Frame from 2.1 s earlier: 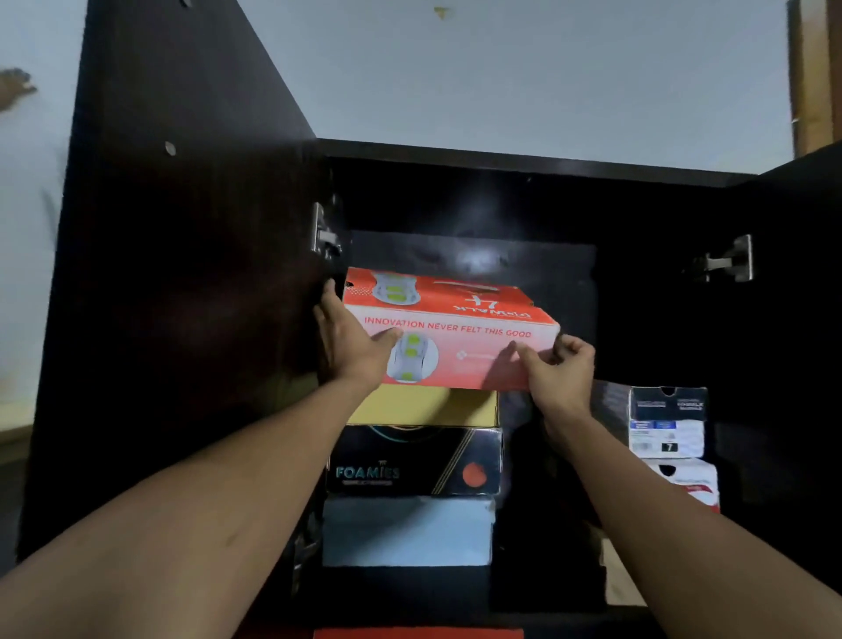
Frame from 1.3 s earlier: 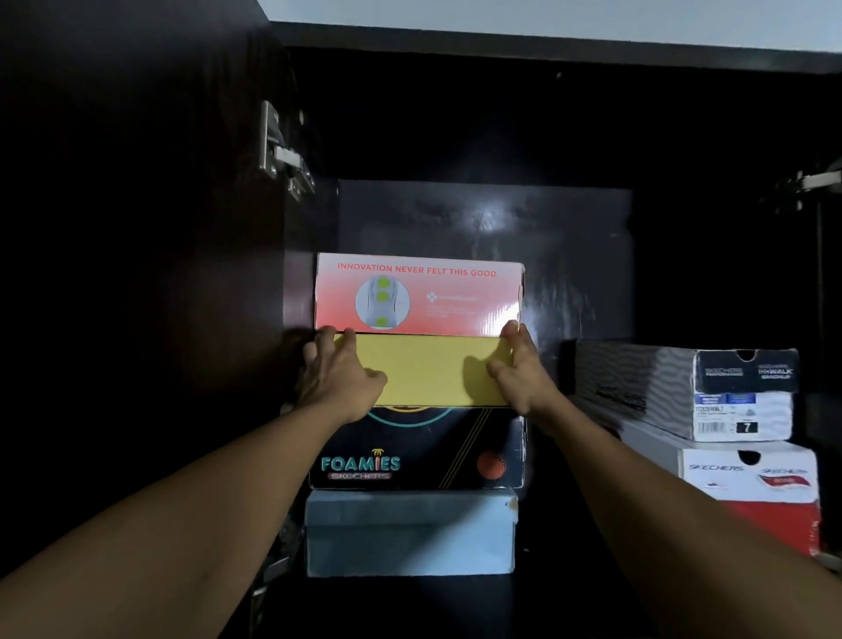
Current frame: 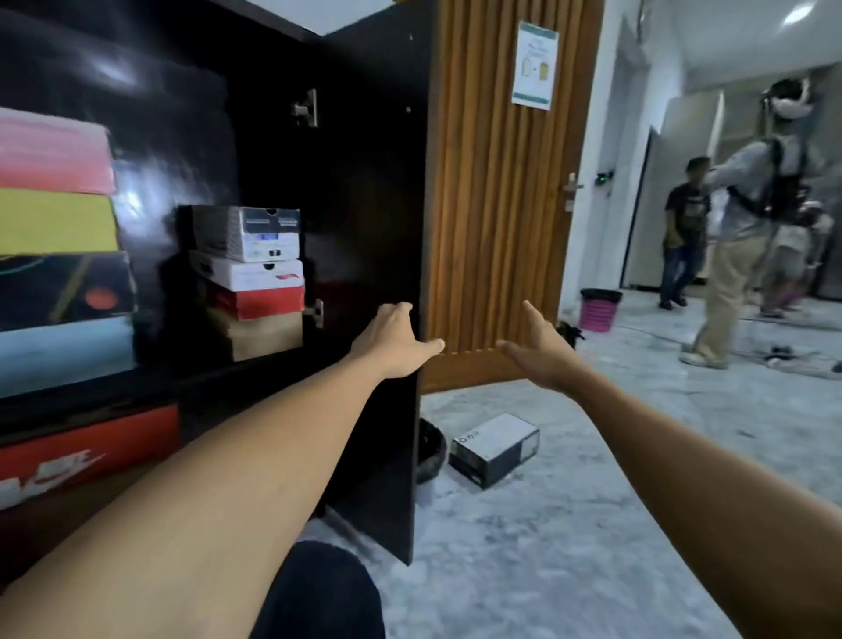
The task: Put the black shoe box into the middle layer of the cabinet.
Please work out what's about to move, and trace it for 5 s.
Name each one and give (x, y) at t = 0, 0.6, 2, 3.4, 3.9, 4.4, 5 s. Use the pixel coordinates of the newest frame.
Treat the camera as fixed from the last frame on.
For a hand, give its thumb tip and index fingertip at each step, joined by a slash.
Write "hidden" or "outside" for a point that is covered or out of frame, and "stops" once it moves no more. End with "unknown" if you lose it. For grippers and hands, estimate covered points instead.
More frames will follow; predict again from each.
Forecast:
black shoe box: (495, 448) (495, 448) (530, 458) (540, 468) (545, 491) (538, 499) (557, 389)
left hand: (445, 339)/(408, 303) (516, 428)/(494, 416) (497, 466)/(487, 443) (504, 471)/(477, 454) (520, 503)/(488, 481) (514, 517)/(485, 482) (522, 416)/(465, 358)
right hand: (494, 340)/(525, 301) (551, 418)/(566, 395) (551, 455)/(574, 448) (579, 472)/(601, 474) (578, 506)/(592, 493) (575, 532)/(582, 500) (623, 428)/(631, 387)

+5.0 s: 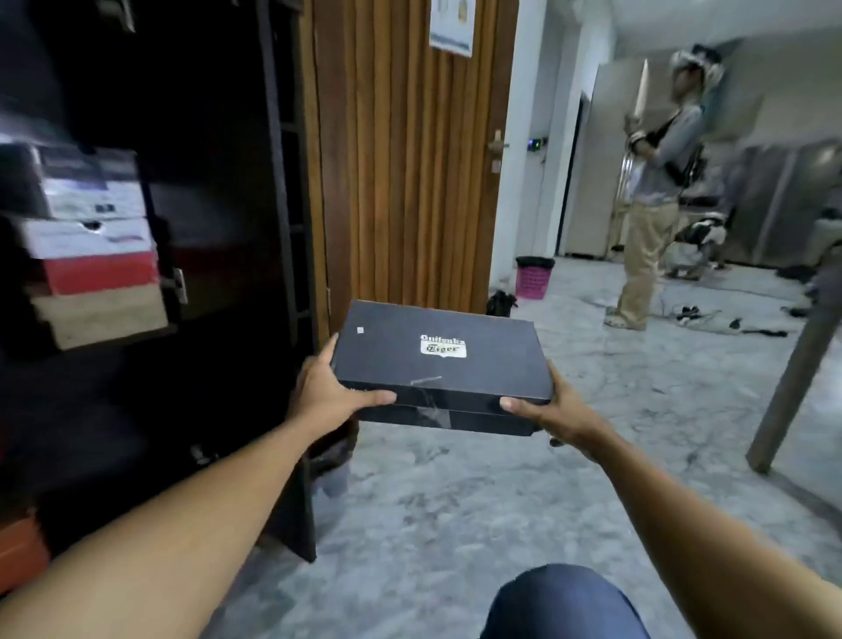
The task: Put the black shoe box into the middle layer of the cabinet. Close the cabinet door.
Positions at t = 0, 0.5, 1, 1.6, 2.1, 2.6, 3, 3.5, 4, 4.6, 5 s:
black shoe box: (442, 365) (385, 326) (87, 193) outside outside outside outside outside outside stops
left hand: (400, 399)/(347, 334) (308, 383)/(219, 301) outside outside outside outside outside outside unknown
right hand: (509, 406)/(524, 358) (467, 352)/(505, 269) (228, 245)/(284, 176) outside outside outside outside outside outside unknown

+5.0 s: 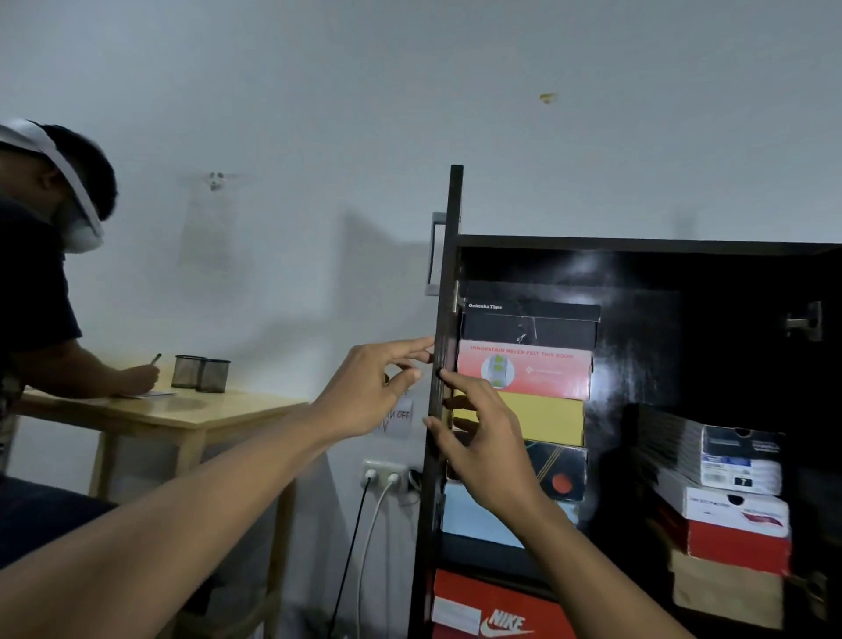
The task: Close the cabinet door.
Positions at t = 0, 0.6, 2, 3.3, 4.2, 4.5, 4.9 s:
dark wooden cabinet door: (438, 422) (519, 451) (525, 435) stops
dark wooden cabinet door: (829, 448) (829, 448) (829, 448) (748, 483) (703, 456) outside outside
left hand: (418, 368)/(434, 332) (556, 433)/(559, 364) (740, 454)/(719, 400) (695, 440)/(692, 370) (616, 490)/(611, 421) (617, 494)/(613, 421) (598, 619)/(599, 525)
right hand: (428, 420)/(436, 373) (604, 430)/(613, 385) (821, 496)/(832, 449) (679, 506)/(723, 448) (635, 547)/(659, 479) (640, 550)/(661, 478) outside/(670, 609)

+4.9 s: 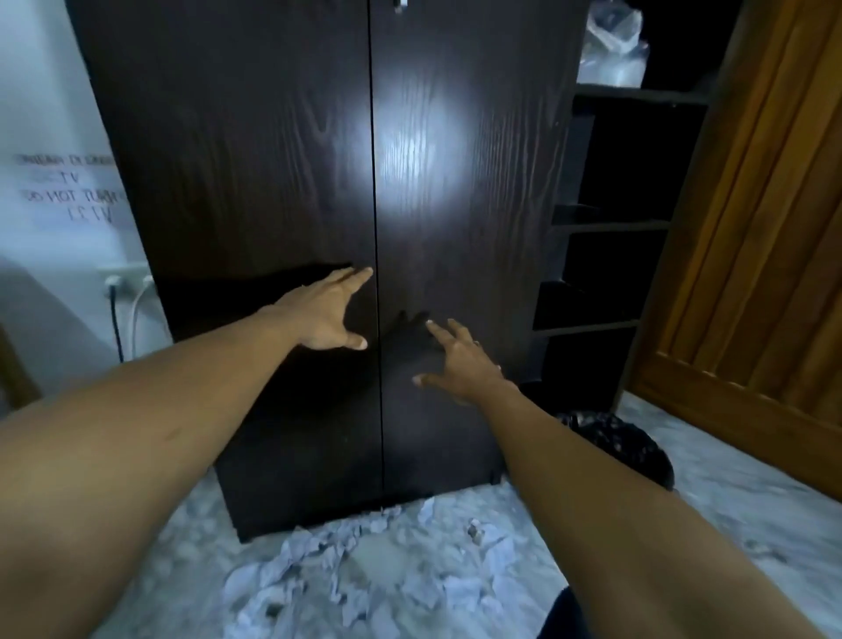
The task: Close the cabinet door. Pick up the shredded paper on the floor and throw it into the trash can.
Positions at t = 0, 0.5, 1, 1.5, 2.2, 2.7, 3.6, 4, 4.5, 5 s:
large bunch of shredded paper: (309, 567) (309, 567) (309, 567) (309, 567) (316, 578) (304, 625) (302, 630) stops
left hand: (365, 345)/(368, 263) (312, 633)/(290, 547) outside (294, 603)/(252, 571) (306, 596)/(297, 573) outside outside/(263, 615) outside/(293, 619) outside outside/(287, 628)
right hand: (413, 379)/(431, 319) (384, 630)/(402, 554) outside/(373, 595) (325, 597)/(349, 536) (329, 577)/(338, 556) outside/(349, 566) outside/(318, 583) outside/(314, 586) outside/(306, 599) (326, 624)/(326, 609)

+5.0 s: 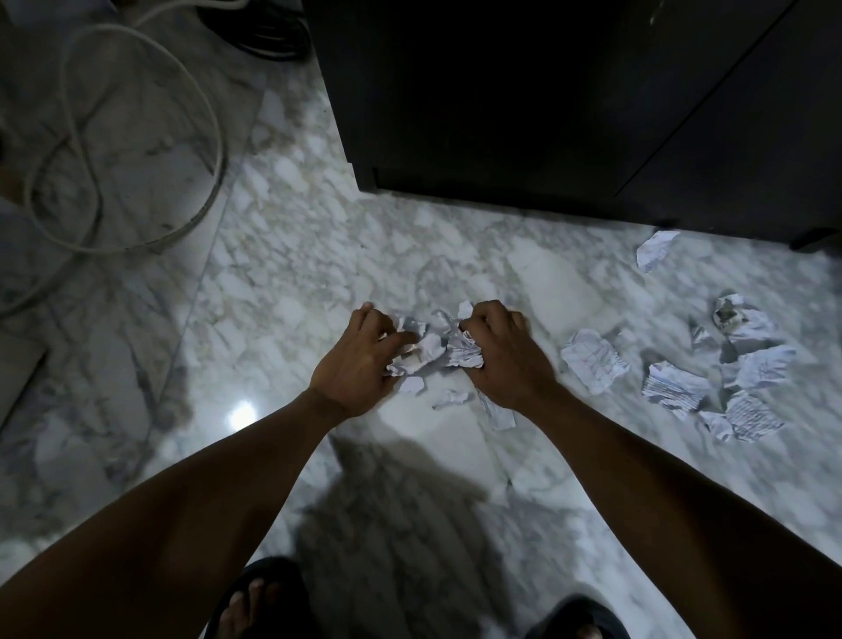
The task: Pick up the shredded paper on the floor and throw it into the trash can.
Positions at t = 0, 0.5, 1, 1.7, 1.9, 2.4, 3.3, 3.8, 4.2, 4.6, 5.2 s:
large bunch of shredded paper: (434, 347) (434, 348) (434, 350) (460, 354) (465, 351) (433, 364) (448, 370) (470, 359) (471, 357) (475, 363) (669, 394)
left hand: (409, 364)/(411, 330) (402, 357)/(424, 320) (408, 346)/(394, 348) (413, 357)/(416, 342) (410, 370)/(417, 320) (453, 425)/(429, 322) (435, 378)/(427, 364) (429, 383)/(426, 352) (456, 381)/(435, 365) (430, 381)/(432, 365) (554, 427)/(555, 383)
right hand: (463, 350)/(466, 331) (463, 356)/(459, 335) (479, 339)/(456, 310) (457, 335)/(463, 335) (484, 341)/(466, 319) (477, 330)/(466, 320) (459, 369)/(468, 347) (478, 352)/(472, 338) (483, 357)/(464, 341) (467, 353)/(471, 348) (692, 413)/(687, 398)

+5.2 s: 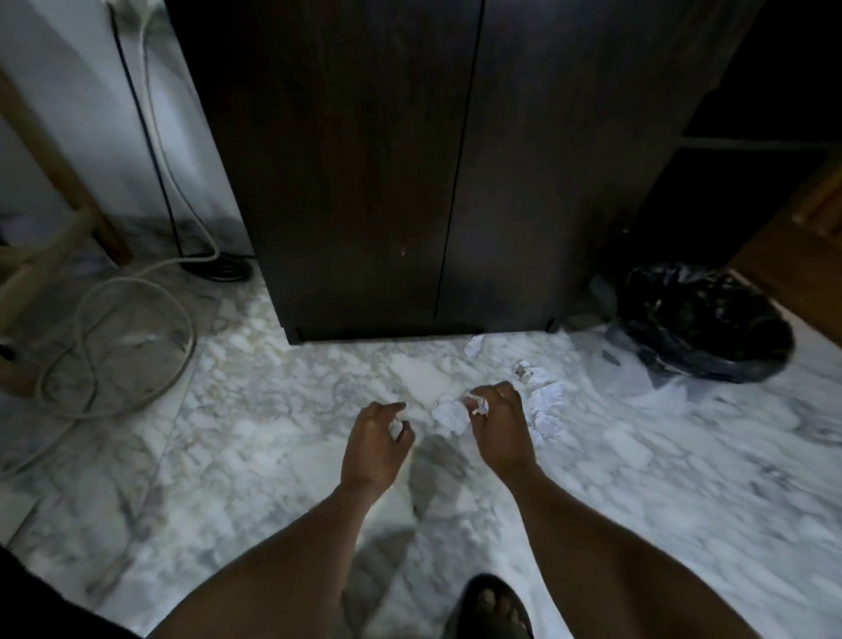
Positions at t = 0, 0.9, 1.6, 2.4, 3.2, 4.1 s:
large bunch of shredded paper: (475, 406) (717, 280) hidden hidden hidden hidden
small bunch of shredded paper: (539, 398) (539, 398) (539, 398) (539, 398) (503, 399) (501, 417)
left hand: (407, 424)/(405, 405) (729, 286)/(723, 269) (723, 299)/(703, 267) (489, 407)/(456, 367) (489, 391)/(469, 355) (483, 406)/(468, 386)
right hand: (469, 401)/(469, 397) (782, 274)/(783, 276) (769, 269)/(739, 287) (543, 416)/(566, 387) (508, 414)/(508, 382) (502, 411)/(520, 406)

